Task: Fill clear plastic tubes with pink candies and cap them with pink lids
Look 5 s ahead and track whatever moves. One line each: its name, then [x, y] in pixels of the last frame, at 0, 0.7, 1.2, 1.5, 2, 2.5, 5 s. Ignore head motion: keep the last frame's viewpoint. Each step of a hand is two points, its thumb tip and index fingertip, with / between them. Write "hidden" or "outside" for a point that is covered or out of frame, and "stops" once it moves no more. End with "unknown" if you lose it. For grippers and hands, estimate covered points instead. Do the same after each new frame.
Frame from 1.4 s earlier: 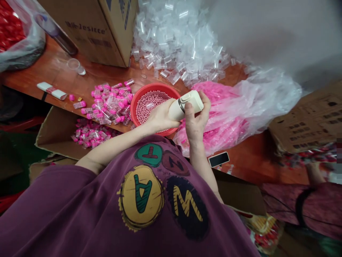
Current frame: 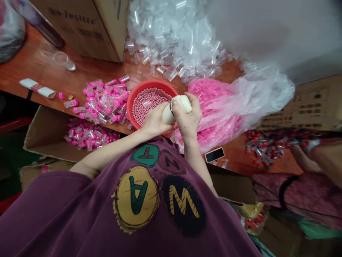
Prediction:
cream thermos bottle: [169, 114] [167, 115] [161, 114] [158, 110] [153, 108] [144, 102] [45, 70]
cream thermos lid: [182, 105] [176, 106] [166, 107] [160, 101] [152, 96] [135, 86] [26, 56]
left hand: [174, 124]/[172, 106] [172, 125]/[170, 109] [166, 125]/[168, 109] [163, 118]/[162, 105] [159, 121]/[162, 107] [154, 115]/[157, 98] [58, 69]/[40, 65]
right hand: [172, 102]/[182, 92] [172, 104]/[180, 92] [165, 114]/[169, 94] [163, 106]/[172, 90] [156, 110]/[162, 90] [149, 105]/[154, 81] [143, 111]/[145, 112]

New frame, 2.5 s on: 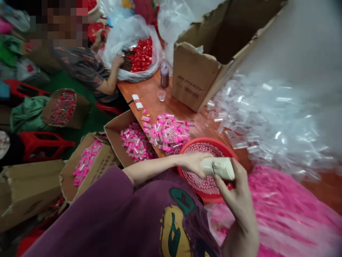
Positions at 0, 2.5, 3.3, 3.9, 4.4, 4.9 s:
cream thermos bottle: [207, 167] [148, 97] stops
cream thermos lid: [223, 168] [147, 90] stops
clear plastic tube: hidden [191, 163] [189, 169] [189, 173] [195, 175] [199, 169]
left hand: [207, 182]/[216, 166] [154, 98]/[147, 93] [172, 147]/[176, 138] [177, 145]/[183, 136] [183, 138]/[182, 125] [195, 165]/[201, 164]
right hand: [211, 174]/[227, 156] [193, 164]/[192, 164] [188, 175]/[187, 173] [190, 177]/[188, 174] [195, 179]/[192, 173] [194, 175]/[196, 171]

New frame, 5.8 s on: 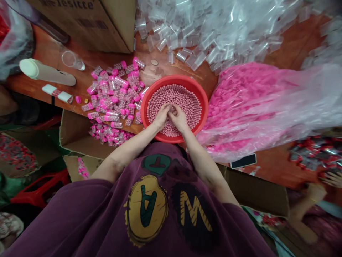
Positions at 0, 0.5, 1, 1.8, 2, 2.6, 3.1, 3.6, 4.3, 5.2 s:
clear plastic tube: [170, 108] [154, 114] [164, 107] [162, 117] [166, 124] [179, 131] [195, 141] [186, 135] [181, 135] [193, 140]
clear plastic tube: hidden hidden [174, 111] [171, 119] [179, 122] [184, 124] [186, 128] hidden hidden hidden
pink lid: hidden hidden hidden hidden hidden hidden [213, 131] [187, 126] [181, 123] [196, 131]
left hand: [170, 107]/[171, 104] [157, 114]/[158, 110] [166, 109]/[169, 103] [167, 115]/[166, 120] [170, 119]/[169, 121] [185, 128]/[185, 128] [202, 143]/[202, 134] [194, 132]/[190, 129] [189, 133]/[185, 130] [203, 138]/[197, 134]
right hand: [168, 112]/[170, 104] [168, 109]/[165, 104] [173, 112]/[171, 104] [171, 118]/[167, 115] [184, 129]/[180, 122] [202, 141]/[203, 138] [209, 140]/[212, 133] [195, 129]/[193, 126] [188, 124]/[185, 123] [203, 136]/[196, 132]

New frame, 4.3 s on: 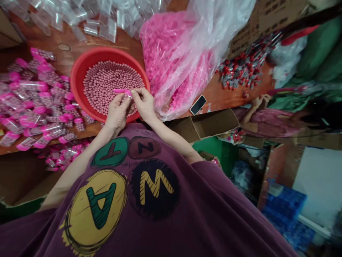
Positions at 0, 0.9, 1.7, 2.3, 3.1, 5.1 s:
clear plastic tube: [129, 102] [137, 98] [138, 104] [130, 106] [121, 110] hidden
clear plastic tube: hidden hidden hidden [118, 92] [109, 106] hidden
pink lid: [125, 92] [136, 88] [135, 92] [136, 100] [122, 103] hidden
left hand: [133, 95]/[130, 95] [141, 89]/[138, 91] [141, 99]/[139, 98] [137, 100]/[134, 103] [121, 101]/[121, 106] unknown
right hand: [128, 87]/[130, 92] [141, 88]/[138, 90] [141, 94]/[137, 97] [127, 82]/[122, 86] [120, 116]/[116, 99] [119, 87]/[116, 87]

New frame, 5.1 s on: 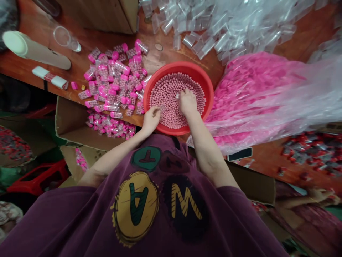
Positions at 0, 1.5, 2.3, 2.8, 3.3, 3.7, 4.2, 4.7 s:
clear plastic tube: hidden [174, 108] [178, 119] [190, 115] [195, 126] [188, 121] stops
clear plastic tube: [179, 96] [182, 112] [189, 113] [181, 112] [185, 112] [180, 111] [173, 110] [172, 109]
pink lid: hidden hidden hidden [223, 138] [203, 120] [191, 114] [186, 113] [186, 113]
right hand: [178, 99]/[175, 96] [174, 121]/[172, 119] [206, 125]/[208, 126] [224, 137]/[220, 137] [213, 120]/[205, 117] [193, 120]/[196, 106] [194, 118]/[190, 114] [194, 118]/[190, 118]

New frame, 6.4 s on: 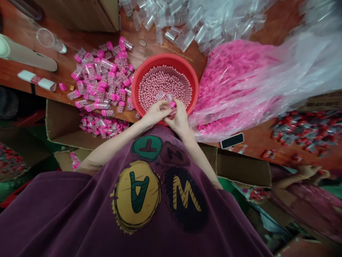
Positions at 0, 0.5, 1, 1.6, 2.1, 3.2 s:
clear plastic tube: [172, 111] [130, 100] hidden hidden hidden hidden
pink lid: [173, 104] [134, 96] hidden hidden hidden hidden
left hand: [172, 111]/[171, 105] [136, 100]/[132, 94] [156, 98]/[155, 97] [152, 101]/[158, 106] [141, 103]/[141, 104] [166, 104]/[169, 105]
right hand: [165, 116]/[171, 98] [160, 102]/[158, 91] [155, 104]/[156, 96] [157, 107]/[159, 98] [152, 103]/[150, 96] [171, 105]/[164, 104]

